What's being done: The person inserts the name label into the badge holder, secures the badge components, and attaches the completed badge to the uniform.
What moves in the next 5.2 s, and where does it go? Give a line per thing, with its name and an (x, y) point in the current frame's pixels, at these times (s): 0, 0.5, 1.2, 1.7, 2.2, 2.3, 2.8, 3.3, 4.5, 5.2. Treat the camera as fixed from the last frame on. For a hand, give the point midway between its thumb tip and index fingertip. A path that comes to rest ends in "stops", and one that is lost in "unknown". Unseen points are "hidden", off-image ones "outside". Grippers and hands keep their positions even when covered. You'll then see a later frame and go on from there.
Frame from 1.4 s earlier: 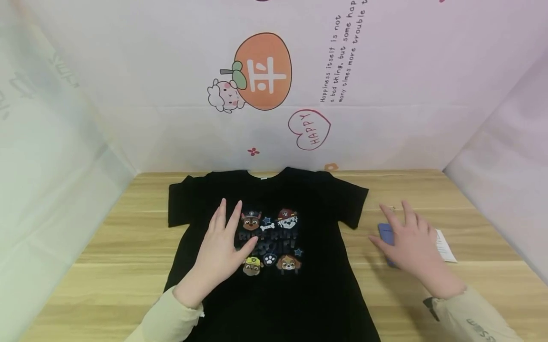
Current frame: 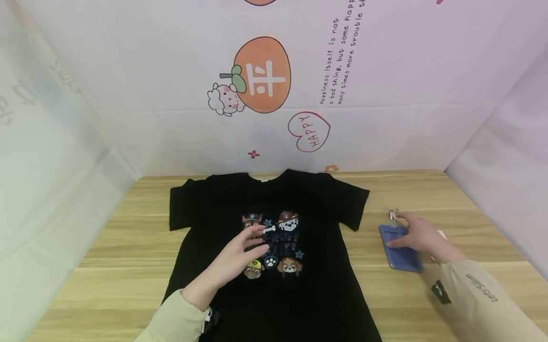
blue plastic badge holder: (401, 249) (397, 252) (395, 251) (380, 246) (356, 237) (352, 236) (331, 237) (309, 234) (294, 236) (292, 248)
badge pin with clear snap strap: (394, 217) (391, 220) (390, 219) (385, 212) (364, 199) (360, 198) (341, 195) (321, 192) (316, 199) (323, 214)
left hand: (272, 236) (280, 233) (286, 232) (289, 231) (295, 232) (296, 232) (298, 235) (297, 231) (289, 229) (285, 237)
right hand: (399, 231) (394, 232) (401, 227) (390, 224) (374, 214) (370, 213) (351, 212) (329, 209) (328, 212) (345, 215)

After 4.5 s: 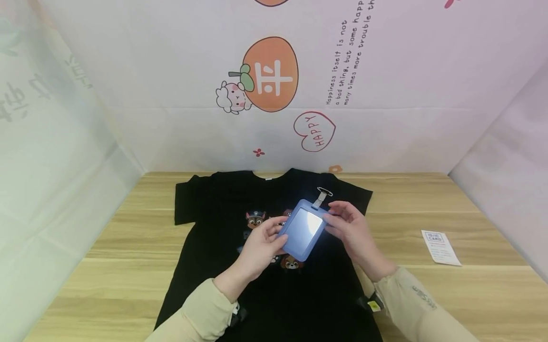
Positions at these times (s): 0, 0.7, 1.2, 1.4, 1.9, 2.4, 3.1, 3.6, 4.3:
blue plastic badge holder: (302, 230) (299, 241) (299, 252) (301, 256) (299, 258) (299, 258) (297, 243) (295, 240) (287, 243)
badge pin with clear snap strap: (321, 198) (327, 213) (330, 229) (326, 236) hidden hidden hidden (328, 263) (322, 267)
left hand: (293, 227) (289, 235) (290, 242) (291, 245) (292, 248) (292, 247) (284, 231) (286, 233) (279, 233)
right hand: (332, 210) (348, 214) (328, 249) (324, 258) (322, 264) (323, 258) (321, 240) (316, 237) (315, 235)

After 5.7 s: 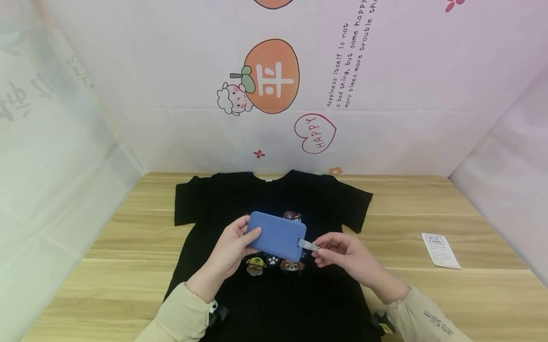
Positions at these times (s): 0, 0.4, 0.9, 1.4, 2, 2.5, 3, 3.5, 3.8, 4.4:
blue plastic badge holder: (276, 236) (277, 243) (285, 235) (284, 240) (283, 247) (282, 247) (284, 245) (285, 248) (285, 248) (282, 243)
badge pin with clear snap strap: (310, 246) (308, 243) (312, 232) (302, 236) (295, 240) (292, 242) (291, 244) (290, 248) (292, 249) (293, 240)
left hand: (267, 224) (264, 223) (277, 227) (289, 231) (294, 233) (294, 231) (294, 234) (294, 236) (294, 237) (287, 230)
right hand: (321, 249) (319, 244) (322, 233) (310, 237) (303, 242) (300, 247) (298, 250) (295, 253) (298, 253) (300, 243)

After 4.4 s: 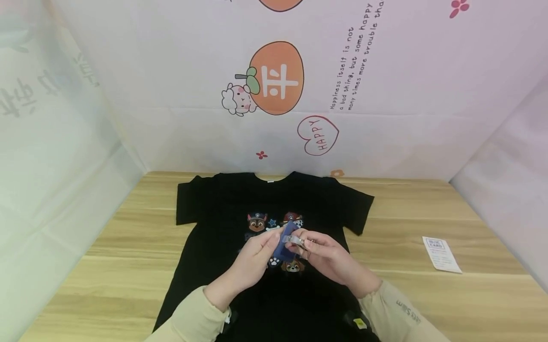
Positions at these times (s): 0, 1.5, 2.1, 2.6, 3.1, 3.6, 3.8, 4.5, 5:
blue plastic badge holder: (285, 243) (284, 240) (284, 239) (280, 241) (275, 238) (265, 237) (263, 236) (259, 240) (260, 241)
badge pin with clear snap strap: (296, 240) (294, 239) (298, 242) (298, 243) (305, 238) (321, 235) (319, 244) (314, 270) (313, 267)
left hand: (290, 230) (287, 226) (288, 229) (285, 230) (279, 230) (268, 228) (264, 228) stops
right hand: (303, 244) (302, 246) (307, 252) (305, 253) (318, 252) (332, 245) (333, 246) (326, 263) (325, 255)

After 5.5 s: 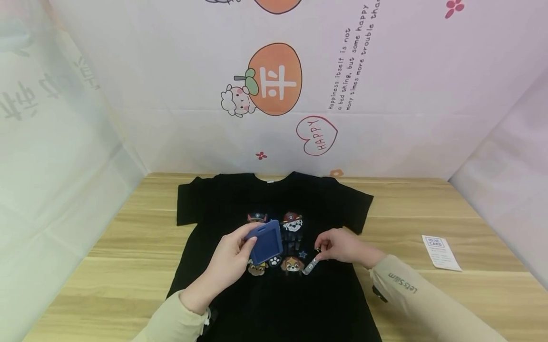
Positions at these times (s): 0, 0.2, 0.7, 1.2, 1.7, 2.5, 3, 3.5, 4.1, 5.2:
blue plastic badge holder: (265, 242) (267, 243) (270, 240) (281, 234) (284, 237) (291, 258) (286, 264) (281, 266) stops
left hand: (267, 232) (269, 232) (273, 233) (281, 241) (291, 253) (275, 238) (276, 254) (271, 255) stops
right hand: (322, 254) (321, 251) (315, 230) (301, 231) (302, 231) (309, 241) (303, 246) (298, 249) (300, 249) (304, 251)

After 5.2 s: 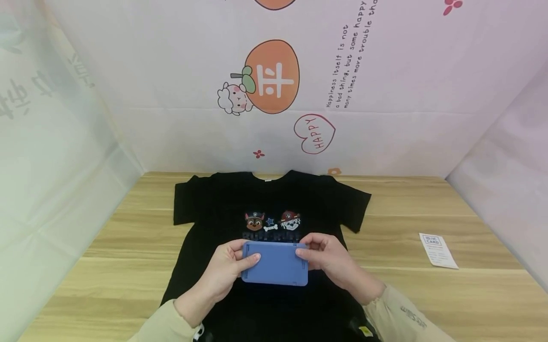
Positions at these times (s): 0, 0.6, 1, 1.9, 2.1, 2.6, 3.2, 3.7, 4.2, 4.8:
blue plastic badge holder: (275, 263) (277, 260) (280, 261) (284, 263) (284, 262) (284, 261) (286, 260) (288, 260) stops
right hand: (301, 251) (307, 251) (312, 251) (316, 252) (317, 252) (324, 249) (329, 248) (334, 248) (337, 249) (340, 249)

